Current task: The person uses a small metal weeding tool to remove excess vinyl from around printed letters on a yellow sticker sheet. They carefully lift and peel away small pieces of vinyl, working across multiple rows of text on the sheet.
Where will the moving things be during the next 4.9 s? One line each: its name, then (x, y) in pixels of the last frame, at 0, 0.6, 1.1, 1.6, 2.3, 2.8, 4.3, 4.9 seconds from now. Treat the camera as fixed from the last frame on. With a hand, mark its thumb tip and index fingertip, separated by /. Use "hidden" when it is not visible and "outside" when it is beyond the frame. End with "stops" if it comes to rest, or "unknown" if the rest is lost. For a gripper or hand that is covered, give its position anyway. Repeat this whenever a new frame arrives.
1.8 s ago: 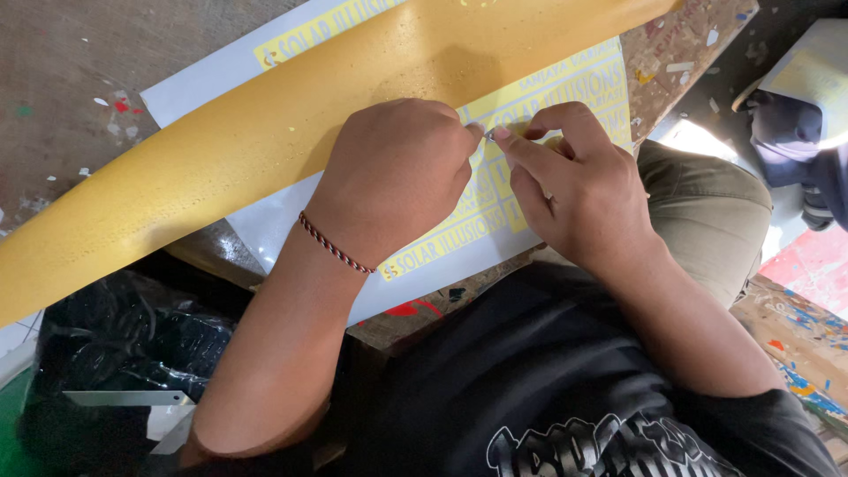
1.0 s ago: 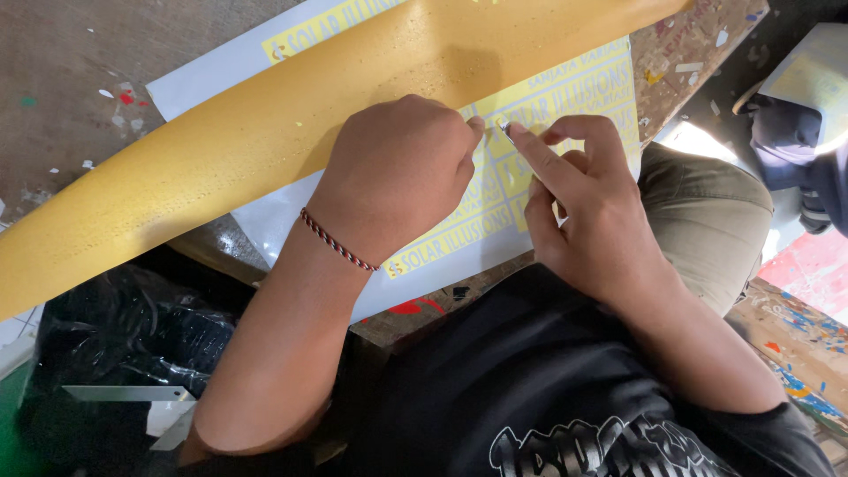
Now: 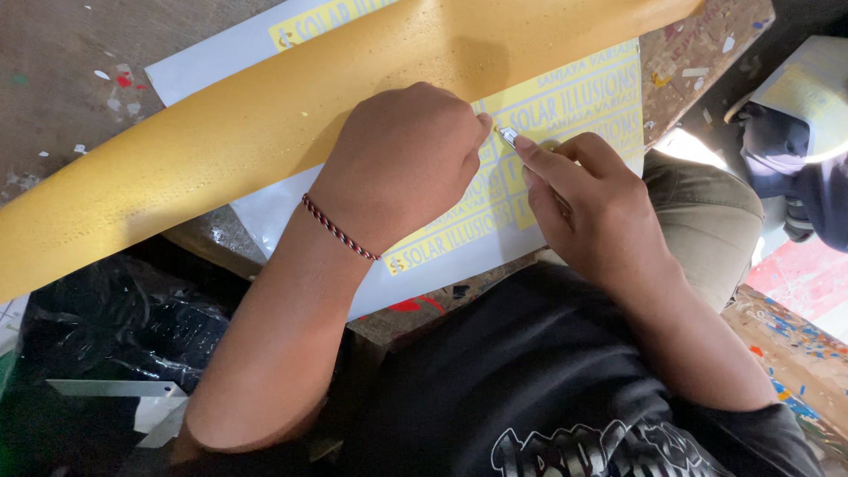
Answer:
yellow utility knife with metal tip: (513, 138) (512, 139) (512, 137) (512, 136) (531, 128) (580, 164) outside outside
left hand: (480, 133)/(460, 148) (470, 148)/(460, 153) (469, 149)/(458, 156) (482, 137)/(466, 148) (483, 157)/(478, 173) (480, 143)/(489, 136) (470, 99)/(477, 25) (475, 99)/(476, 22)
right hand: (532, 180)/(520, 141) (532, 179)/(517, 141) (532, 177)/(517, 139) (532, 173)/(516, 138) (563, 175)/(544, 135) (560, 169)/(556, 128) (530, 4)/outside (528, 17)/outside

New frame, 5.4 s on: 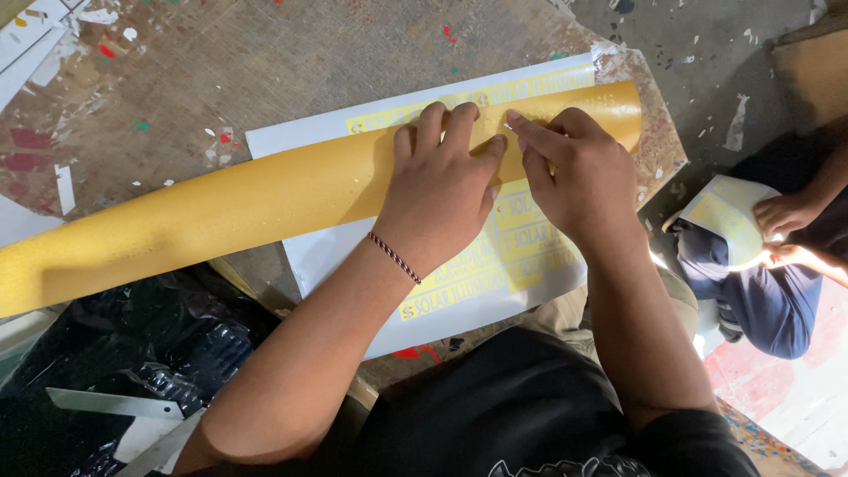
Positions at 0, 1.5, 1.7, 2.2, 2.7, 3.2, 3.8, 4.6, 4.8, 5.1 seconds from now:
yellow utility knife with metal tip: (511, 129) (513, 127) (514, 128) (513, 128) (513, 132) (526, 142) (563, 234) (528, 218) stops
left hand: (490, 191)/(499, 144) (490, 193)/(498, 144) (489, 193)/(498, 143) (489, 193)/(498, 143) (487, 189)/(497, 125) (485, 185)/(494, 116) (504, 201)/(496, 191) (489, 217)/(502, 215) (486, 217)/(495, 221) (483, 216)/(494, 222)
right hand: (532, 146)/(512, 117) (533, 141)/(514, 114) (531, 141)/(513, 113) (529, 141)/(514, 115) (526, 142)/(511, 115) (531, 152)/(521, 123) (551, 242)/(550, 211) (539, 234)/(535, 217) stops

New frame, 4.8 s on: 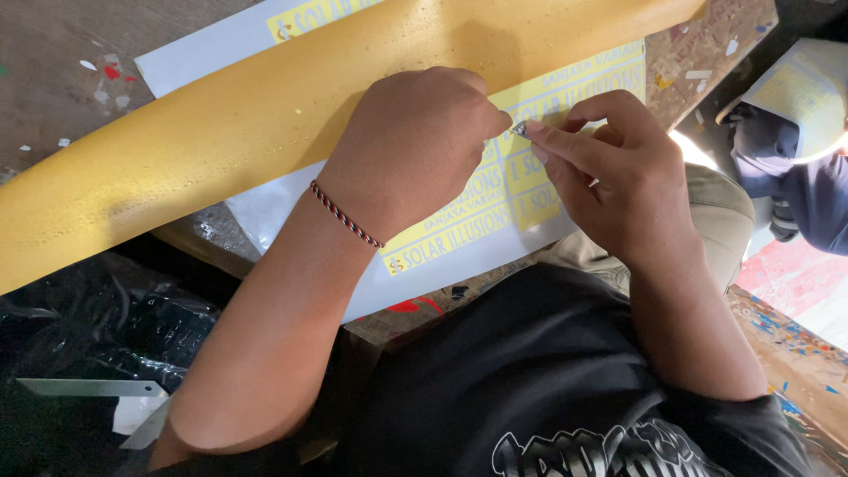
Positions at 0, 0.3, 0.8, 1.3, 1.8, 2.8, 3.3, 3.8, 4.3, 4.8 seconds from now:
yellow utility knife with metal tip: (527, 131) (526, 131) (525, 130) (523, 131) (524, 129) (582, 139) (535, 182) stops
left hand: (471, 136)/(484, 140) (468, 135)/(483, 141) (465, 137)/(482, 139) (467, 138)/(496, 138) (464, 139)/(499, 138) (481, 121)/(473, 119) (475, 126)/(468, 104) stops
right hand: (540, 151)/(534, 130) (539, 151)/(532, 131) (539, 149)/(534, 131) (537, 150)/(530, 130) (535, 148)/(530, 133) (565, 139)/(568, 106) (516, 192)/(510, 137) (509, 193)/(510, 135) (522, 188)/(514, 138) (521, 192)/(512, 142)

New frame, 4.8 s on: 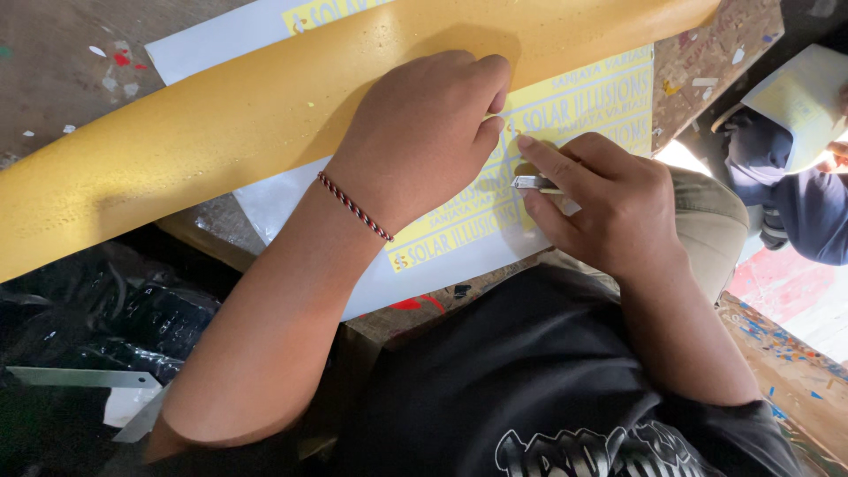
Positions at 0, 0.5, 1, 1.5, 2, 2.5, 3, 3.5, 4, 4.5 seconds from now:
yellow utility knife with metal tip: (543, 184) (553, 184) (572, 136) (571, 132) (573, 133) (578, 135) (570, 131) (573, 131) (576, 128) (569, 121)
left hand: (489, 119)/(481, 107) (487, 122)/(480, 110) (488, 122)/(476, 115) (490, 120)/(474, 113) (492, 113)/(475, 110) (499, 118)/(485, 109) (514, 113)/(504, 98) stops
right hand: (531, 191)/(525, 140) (532, 188)/(534, 143) (529, 134)/(567, 142) (524, 133)/(563, 141) (526, 133)/(569, 141) (535, 134)/(571, 136) (535, 134)/(566, 125) (537, 132)/(567, 127) (540, 125)/(570, 121) (531, 123)/(569, 120)

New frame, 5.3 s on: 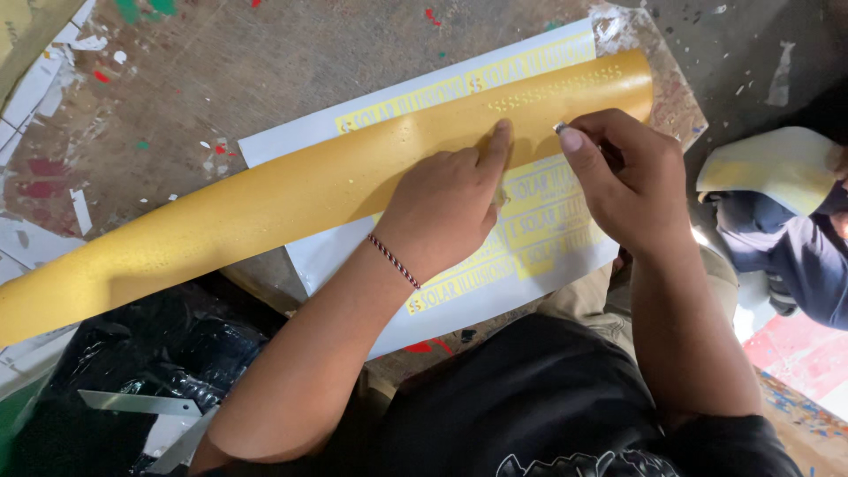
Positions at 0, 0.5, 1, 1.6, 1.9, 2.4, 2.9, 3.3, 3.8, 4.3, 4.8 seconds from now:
yellow utility knife with metal tip: (578, 138) (528, 107) (535, 112) (536, 108) (536, 107) (536, 107) (538, 107) (548, 105) (577, 160) (556, 200) (551, 200)
left hand: (489, 203)/(500, 120) (490, 195)/(494, 122) (490, 201)/(492, 131) (494, 201)/(493, 129) (492, 202)/(490, 130) (492, 202)/(489, 132) (490, 204)/(489, 129) (491, 206)/(492, 129) (491, 187)/(494, 127) (483, 190)/(479, 180) (477, 197)/(477, 190)
right hand: (567, 133)/(572, 129) (499, 113)/(530, 103) (497, 111)/(537, 107) (499, 109)/(538, 104) (495, 111)/(535, 102) (495, 112)/(538, 104) (497, 110)/(538, 102) (506, 112)/(544, 104) (537, 165)/(564, 164) (533, 200)/(549, 195) (523, 201)/(545, 195)

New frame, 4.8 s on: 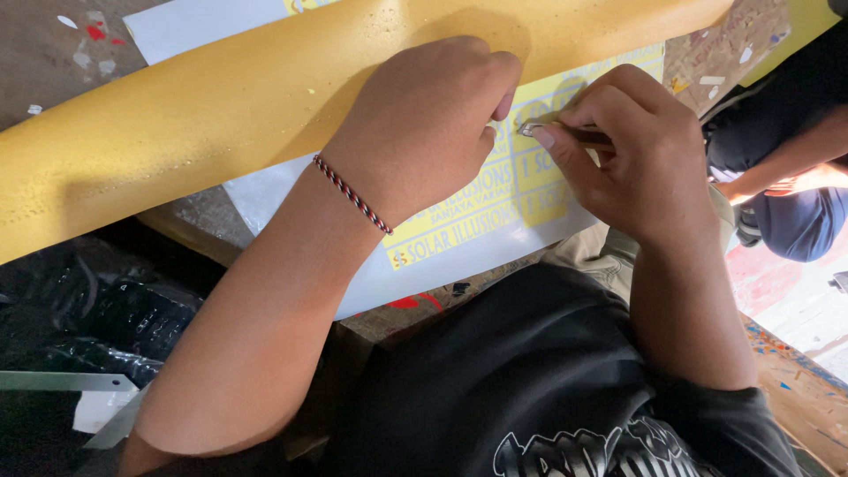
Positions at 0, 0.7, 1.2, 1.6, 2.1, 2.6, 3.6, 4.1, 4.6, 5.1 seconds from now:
yellow utility knife with metal tip: (580, 135) (574, 134) (541, 174) (530, 177) (536, 180) (572, 183) (534, 223) (555, 157) (570, 78) (559, 57)
left hand: (484, 122)/(485, 113) (484, 118)/(479, 112) (477, 109)/(479, 109) (480, 111)/(478, 109) (487, 107)/(483, 107) (489, 113)/(480, 111) (526, 111)/(522, 96) (537, 181)/(522, 137) (529, 24)/(517, 25) outside
right hand: (542, 133)/(575, 128) (537, 130)/(572, 125) (519, 176)/(538, 160) (509, 181)/(527, 167) (513, 181)/(531, 167) (573, 196)/(570, 185) (565, 200)/(564, 195) (604, 169)/(597, 164) (614, 250)/(654, 121) (663, 203)/(626, 130)

